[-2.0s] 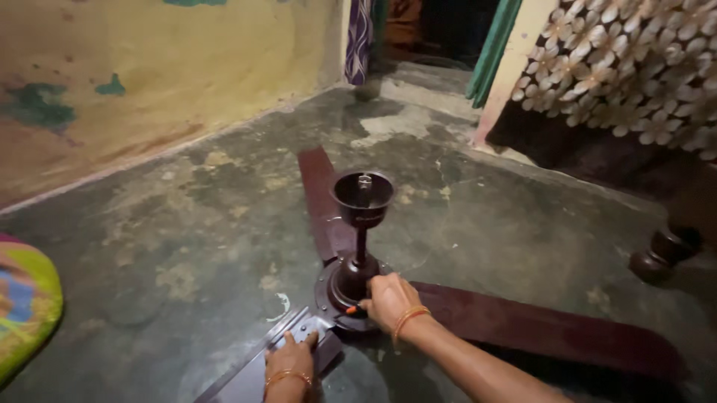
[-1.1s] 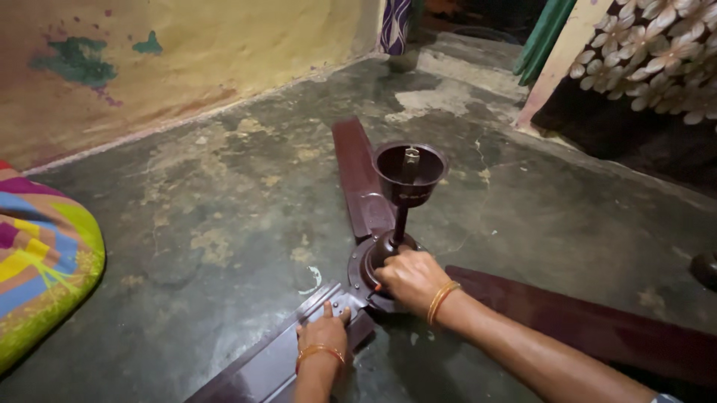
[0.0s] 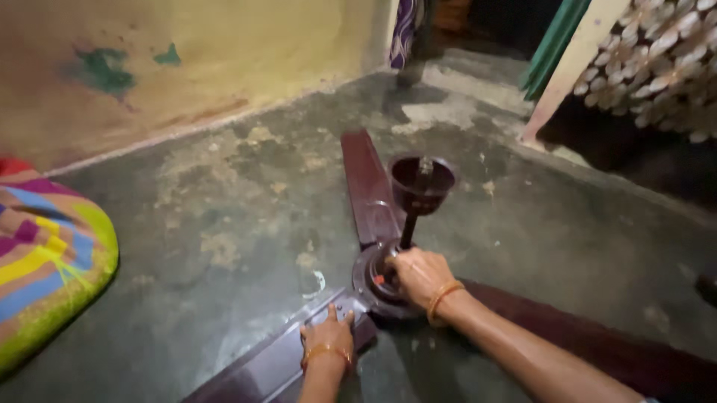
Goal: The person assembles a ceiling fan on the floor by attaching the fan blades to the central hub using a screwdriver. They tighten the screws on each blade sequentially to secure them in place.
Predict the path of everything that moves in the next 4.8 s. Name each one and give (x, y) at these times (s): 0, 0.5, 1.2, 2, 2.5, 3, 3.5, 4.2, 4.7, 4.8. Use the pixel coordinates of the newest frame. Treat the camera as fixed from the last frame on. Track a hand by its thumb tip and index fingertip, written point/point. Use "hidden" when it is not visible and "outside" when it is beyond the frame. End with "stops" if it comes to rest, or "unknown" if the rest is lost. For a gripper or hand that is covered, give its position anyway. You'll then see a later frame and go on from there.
left hand: (341, 346)/(350, 312) (345, 341)/(351, 322) (349, 340)/(355, 327) (355, 356)/(353, 324) (353, 350)/(351, 319) (343, 324)/(350, 315) (353, 358)/(353, 317) (352, 332)/(351, 321) (353, 360)/(354, 320) (353, 359)/(355, 320)
right hand: (397, 277)/(391, 269) (397, 277)/(386, 271) (378, 283)/(387, 282) (388, 282)/(385, 282) (386, 280)/(384, 280) (391, 276)/(385, 276) (391, 277)/(386, 277) (397, 291)/(382, 277) (390, 276)/(386, 276) (390, 277)/(386, 276)

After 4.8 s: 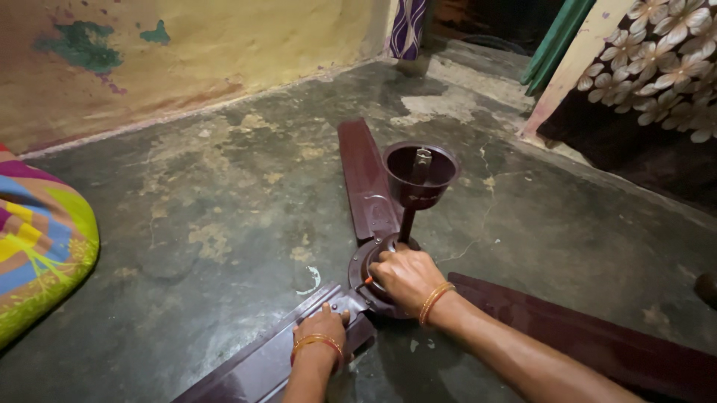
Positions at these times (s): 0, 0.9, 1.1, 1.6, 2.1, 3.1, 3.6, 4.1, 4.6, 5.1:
maroon three-blade ceiling fan: (388, 268) (401, 267) (401, 266) (405, 270) (395, 274) (390, 274) (390, 272) stops
orange and black screwdriver: (370, 279) hidden hidden hidden (372, 283) (386, 293) (384, 297) (379, 295) (380, 294) (373, 295)
left hand: (345, 358)/(348, 317) (351, 357)/(349, 322) (353, 359)/(351, 316) (356, 359)/(355, 315) (339, 329)/(349, 312) (346, 337)/(362, 307) (351, 348)/(364, 306) (352, 365)/(363, 307) (354, 369)/(364, 308) (354, 362)/(365, 304)
right hand: (386, 275)/(382, 274) (370, 271)/(371, 273) (376, 268)/(374, 269) (372, 270)/(369, 272) (379, 286)/(387, 278) (409, 296)/(393, 290) (403, 299)/(391, 296) (394, 296)/(388, 297) (397, 296)/(389, 296) (388, 295)/(389, 295)

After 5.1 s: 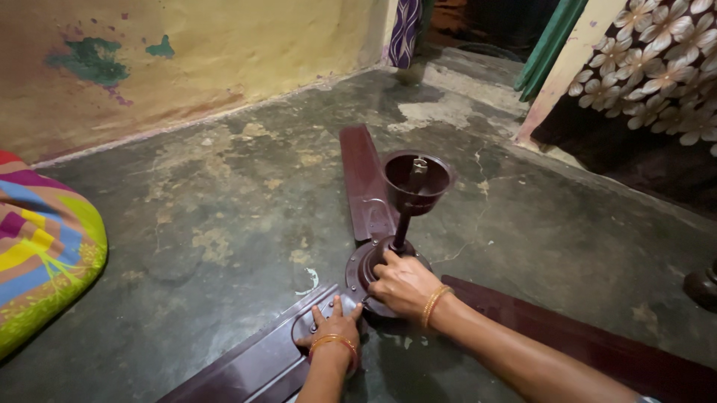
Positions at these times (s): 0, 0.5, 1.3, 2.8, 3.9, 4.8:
maroon three-blade ceiling fan: (387, 268) (394, 272) (391, 265) (390, 271) (405, 266) (406, 264)
orange and black screwdriver: (370, 294) hidden hidden (372, 363) (372, 363) hidden
left hand: (352, 359)/(362, 304) (358, 365)/(364, 306) (367, 353)/(357, 308) (323, 355)/(325, 325) (343, 310)/(362, 279) (320, 343)/(348, 318)
right hand: (383, 293)/(384, 293) (371, 285)/(377, 285) (362, 296)/(366, 294) (476, 349)/(476, 293) outside/(498, 384) (375, 362)/(376, 362)

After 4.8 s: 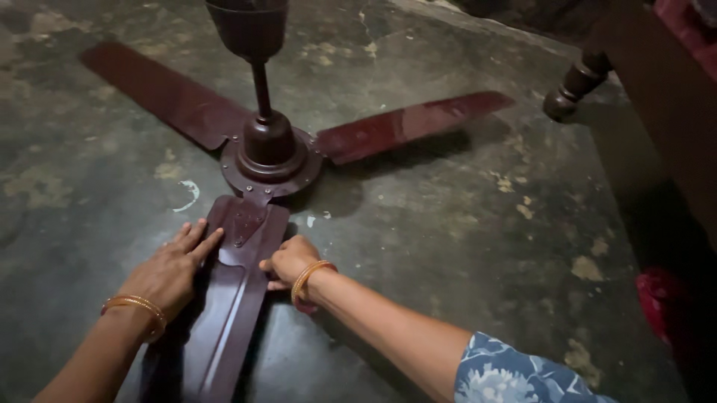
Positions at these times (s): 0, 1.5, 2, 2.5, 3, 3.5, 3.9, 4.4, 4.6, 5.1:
maroon three-blade ceiling fan: (270, 151) (244, 153) (251, 162) (246, 169) (247, 166) (247, 165) (249, 165) (251, 163) (258, 169) (264, 164)
orange and black screwdriver: hidden (286, 215) (261, 187) (247, 194) (248, 193) (250, 198) (246, 196) (242, 187) (245, 189) (251, 192)
left hand: (190, 264)/(220, 228) (225, 271)/(208, 231) (213, 244)/(216, 217) (225, 239)/(227, 210) (226, 240)/(229, 210) (229, 250)/(228, 210) (230, 243)/(230, 210) (235, 235)/(233, 206) (234, 239)/(235, 209) (239, 250)/(242, 207)
right hand: (265, 261)/(269, 261) (304, 219)/(298, 201) (279, 192)/(261, 176) (263, 189)/(246, 186) (258, 192)/(246, 182) (249, 190)/(248, 185) (244, 181)/(242, 176) (237, 179)/(240, 179) (242, 182)/(246, 174) (242, 158)/(249, 153)

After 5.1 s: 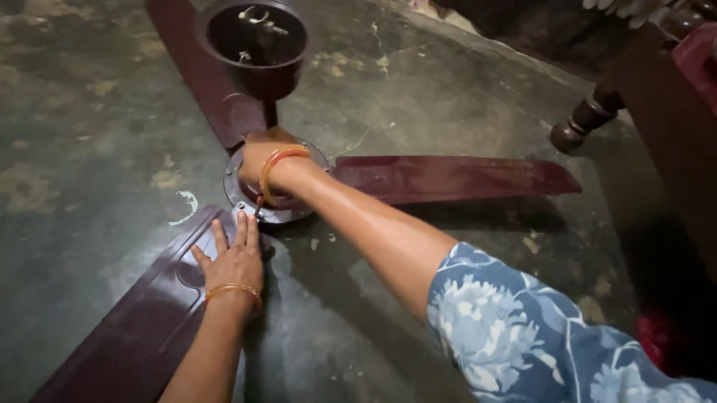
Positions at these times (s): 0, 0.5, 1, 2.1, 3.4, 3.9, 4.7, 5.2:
orange and black screwdriver: (260, 201) hidden hidden (239, 200) (240, 194) (246, 197) (238, 197) (237, 201)
left hand: (244, 259)/(250, 216) (242, 268)/(249, 217) (241, 253)/(247, 218) (235, 243)/(236, 216) (241, 243)/(241, 214) stops
right hand: (256, 169)/(263, 163) (245, 186)/(247, 178) (259, 187)/(269, 175) (250, 199)/(248, 187) (244, 195)/(247, 182) (260, 185)/(251, 185) (256, 188)/(244, 188) (252, 194)/(245, 195)

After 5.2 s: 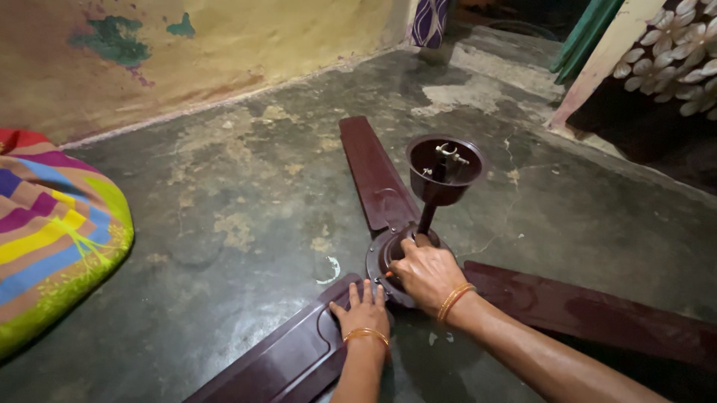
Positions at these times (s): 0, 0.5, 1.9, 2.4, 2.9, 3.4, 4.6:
orange and black screwdriver: (390, 274) hidden hidden hidden hidden hidden (412, 291)
left hand: (375, 307)/(378, 285) (374, 306)/(378, 284) (372, 321)/(379, 291) (378, 317)/(383, 293) (366, 329)/(376, 292) (365, 318)/(383, 290) (361, 313)/(373, 292)
right hand: (403, 272)/(396, 271) (398, 278)/(403, 277) (384, 260)/(383, 260) (386, 269)/(385, 258) (386, 265)/(390, 262) (398, 274)/(394, 264) (436, 297)/(419, 285)

